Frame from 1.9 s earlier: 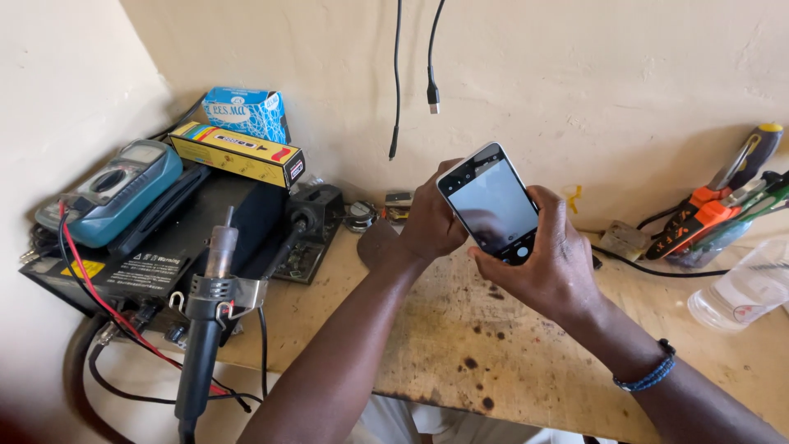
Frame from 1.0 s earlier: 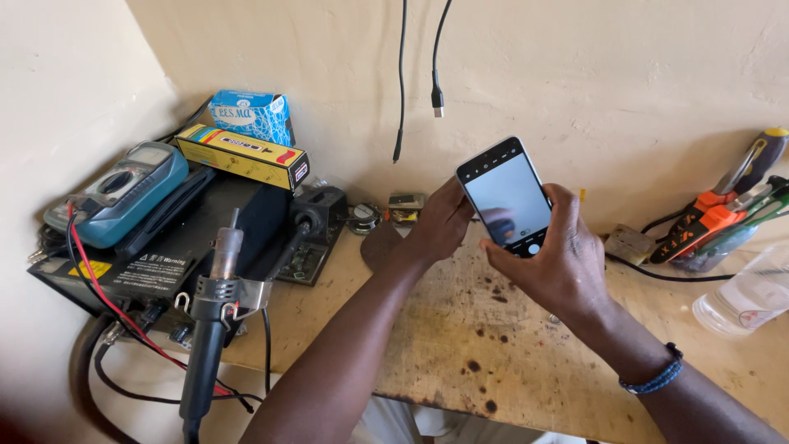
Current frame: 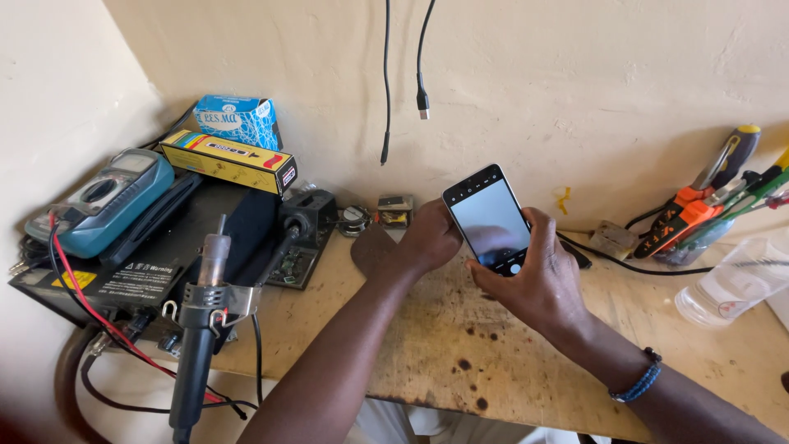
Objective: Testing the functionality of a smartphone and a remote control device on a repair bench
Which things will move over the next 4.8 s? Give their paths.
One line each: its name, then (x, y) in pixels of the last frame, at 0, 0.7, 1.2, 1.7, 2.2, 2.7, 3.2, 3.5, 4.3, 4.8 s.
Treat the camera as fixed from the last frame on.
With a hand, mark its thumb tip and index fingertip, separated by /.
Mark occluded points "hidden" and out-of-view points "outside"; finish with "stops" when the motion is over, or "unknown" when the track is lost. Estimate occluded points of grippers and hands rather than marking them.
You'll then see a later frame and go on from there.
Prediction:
white-edged smartphone: (488, 222) (486, 232) (485, 231) (488, 229) (484, 231) (496, 222) (520, 204) (524, 203) (521, 202) (510, 211)
black remote control: hidden hidden hidden hidden hidden hidden (468, 196) (469, 202) (458, 194) (451, 194)
left hand: (462, 228)/(487, 210) (461, 226)/(487, 210) (458, 225)/(487, 203) (490, 237)/(495, 206) (483, 233)/(497, 206) (474, 224)/(481, 210) (465, 205)/(481, 181) (475, 215)/(487, 184) (477, 197)/(474, 181) (466, 194)/(469, 181)
right hand: (471, 264)/(526, 212) (470, 270)/(525, 215) (470, 271)/(525, 218) (470, 268)/(526, 216) (468, 268)/(524, 217) (473, 261)/(534, 213) (492, 241)/(558, 199) (493, 239)/(559, 199) (491, 240)/(558, 200) (487, 248)/(548, 202)

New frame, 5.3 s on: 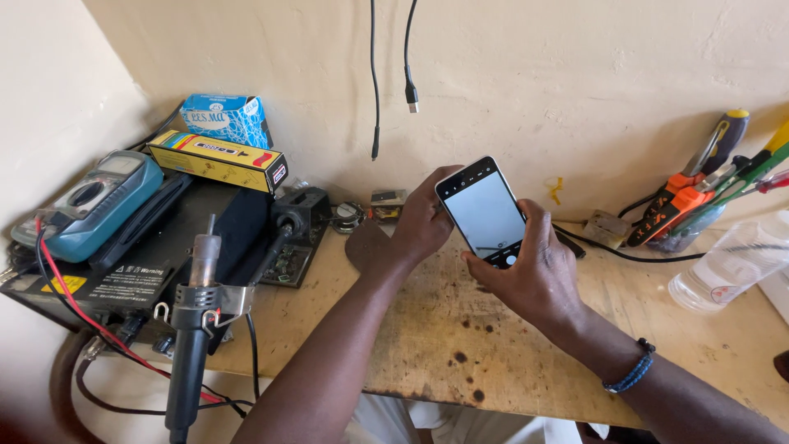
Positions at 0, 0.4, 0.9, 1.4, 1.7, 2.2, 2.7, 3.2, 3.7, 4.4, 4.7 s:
white-edged smartphone: (483, 215) (477, 219) (475, 221) (471, 224) (471, 225) (502, 211) (481, 256) (468, 278) (484, 289) stops
black remote control: hidden hidden hidden hidden hidden (444, 183) (400, 170) (437, 200) (439, 213) (446, 208) (458, 209)
left hand: (458, 198)/(473, 171) (472, 209)/(482, 199) (487, 229)/(479, 191) (482, 227)/(476, 195) (472, 218)/(475, 185) (462, 181)/(463, 160) (405, 145)/(397, 131) (432, 148)/(431, 162) (422, 160)/(447, 164) (472, 203)/(470, 160) (477, 199)/(486, 152)
right hand: (469, 252)/(523, 201) (464, 258)/(517, 204) (461, 260)/(514, 203) (460, 262)/(508, 204) (461, 262)/(507, 205) (487, 235)/(506, 207) (457, 289)/(495, 249) (454, 306)/(491, 265) (462, 269)/(486, 240) (453, 259)/(460, 213) (466, 242)/(470, 210)

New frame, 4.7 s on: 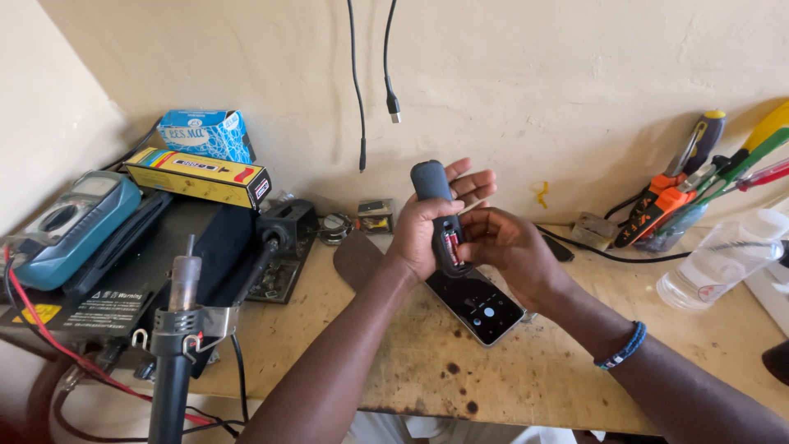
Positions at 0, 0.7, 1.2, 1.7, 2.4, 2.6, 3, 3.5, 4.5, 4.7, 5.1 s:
black remote control: (441, 218) (454, 196) (490, 201) (495, 201) (492, 203) (486, 201) (485, 201) (486, 201) (486, 203) (480, 201) (450, 190)
left hand: (460, 208)/(468, 160) (482, 205)/(474, 186) (495, 231)/(496, 189) (482, 227)/(492, 181) (474, 225)/(496, 176) (459, 222)/(491, 181) (461, 219)/(501, 179) (471, 216)/(503, 179) (459, 217)/(483, 177) (465, 221)/(501, 176) (460, 198)/(440, 158)
right hand: (451, 252)/(455, 219) (481, 221)/(486, 206) (486, 205)/(518, 161) (492, 203)/(516, 170) (499, 204)/(509, 163) (507, 191)/(500, 164) (514, 195)/(501, 174) (517, 199)/(501, 175) (507, 205)/(494, 182) (503, 205)/(490, 184) (473, 251)/(489, 215)

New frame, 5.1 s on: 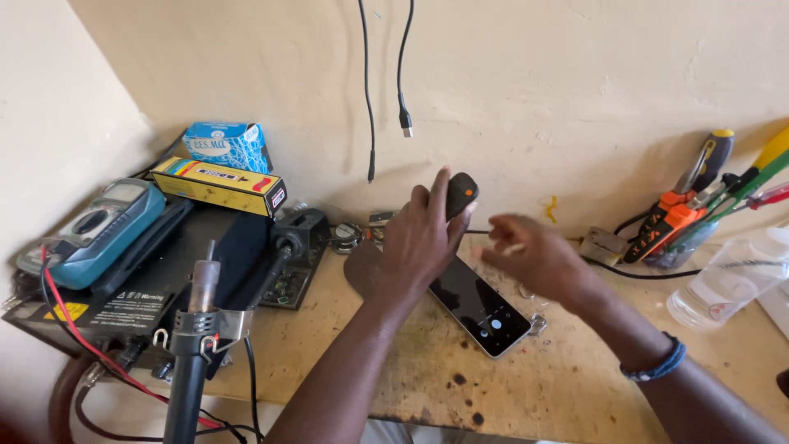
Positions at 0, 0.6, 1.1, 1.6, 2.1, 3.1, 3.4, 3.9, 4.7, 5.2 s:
white-edged smartphone: (476, 305) (466, 292) (487, 210) (481, 213) (477, 223) (493, 212) (480, 224) stops
black remote control: (454, 202) (424, 188) (413, 188) hidden hidden hidden hidden hidden hidden hidden
left hand: (463, 210)/(444, 171) (432, 194)/(420, 169) (430, 196)/(410, 179) (456, 222)/(450, 212) (440, 228)/(443, 200) (448, 216)/(448, 189) (441, 217)/(449, 187) (438, 232)/(452, 189) (475, 219)/(464, 196) (456, 210)/(456, 205)
right hand: (476, 263)/(492, 228) (442, 321)/(473, 270) (477, 250)/(516, 180) (485, 253)/(506, 174) (489, 260)/(496, 180) (495, 257)/(506, 176) (489, 264)/(498, 184) (496, 264)/(498, 181) (502, 261)/(498, 178) (502, 260)/(498, 178)

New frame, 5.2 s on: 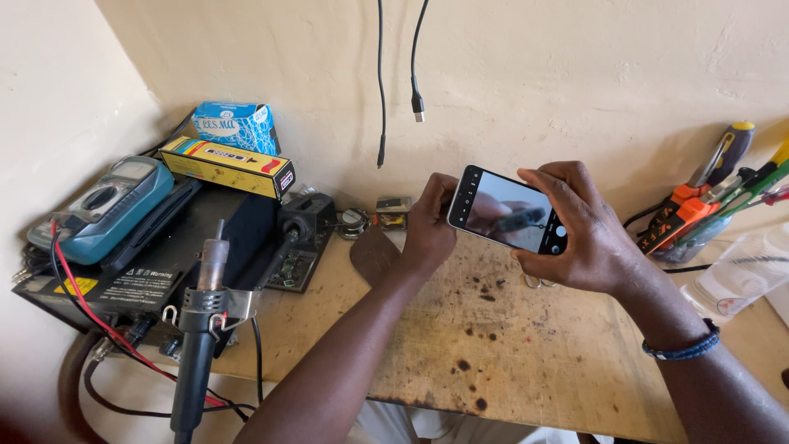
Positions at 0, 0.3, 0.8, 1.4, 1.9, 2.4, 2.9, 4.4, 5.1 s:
left hand: (475, 199)/(476, 193) (476, 199)/(471, 191) (481, 207)/(467, 192) (477, 208)/(463, 201) (475, 214)/(453, 202) (475, 215)/(447, 202) (471, 209)/(454, 204) (458, 199)/(452, 184) (466, 204)/(469, 209)
right hand: (519, 251)/(520, 167) (517, 252)/(521, 168) (512, 255)/(507, 179) (518, 249)/(521, 171) (522, 261)/(512, 182) (521, 262)/(513, 180) (515, 261)/(511, 181) (514, 259)/(516, 176) (517, 256)/(517, 176)

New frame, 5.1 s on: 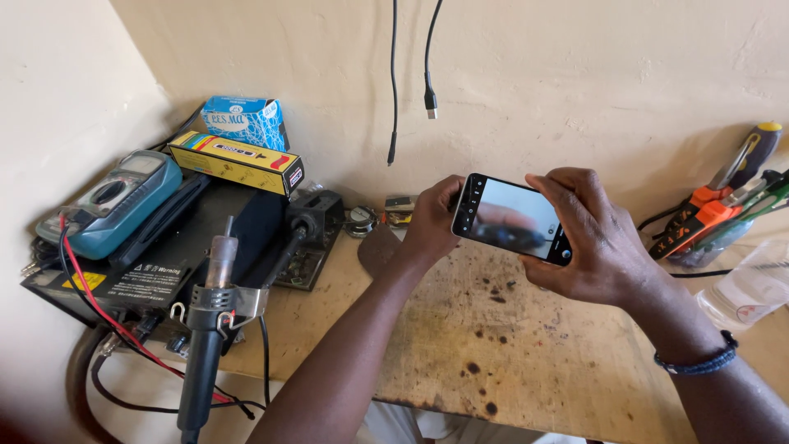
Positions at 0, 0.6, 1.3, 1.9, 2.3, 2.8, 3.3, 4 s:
white-edged smartphone: (512, 220) (512, 216) (513, 213) (501, 217) (494, 223) (528, 231) (538, 261) (507, 275)
black remote control: hidden hidden hidden hidden hidden (471, 200) (457, 230) (461, 228)
left hand: (478, 202)/(482, 206) (469, 201)/(473, 196) (489, 213)/(490, 210) (508, 234)/(501, 230) (504, 248)/(512, 240) (495, 211)/(475, 195) (484, 226)/(445, 203) (469, 238)/(446, 226)
right hand: (531, 256)/(534, 174) (529, 256)/(535, 173) (528, 256)/(535, 171) (514, 258)/(517, 181) (504, 264)/(512, 182) (521, 245)/(538, 199) (523, 273)/(556, 238) (479, 290)/(528, 274)

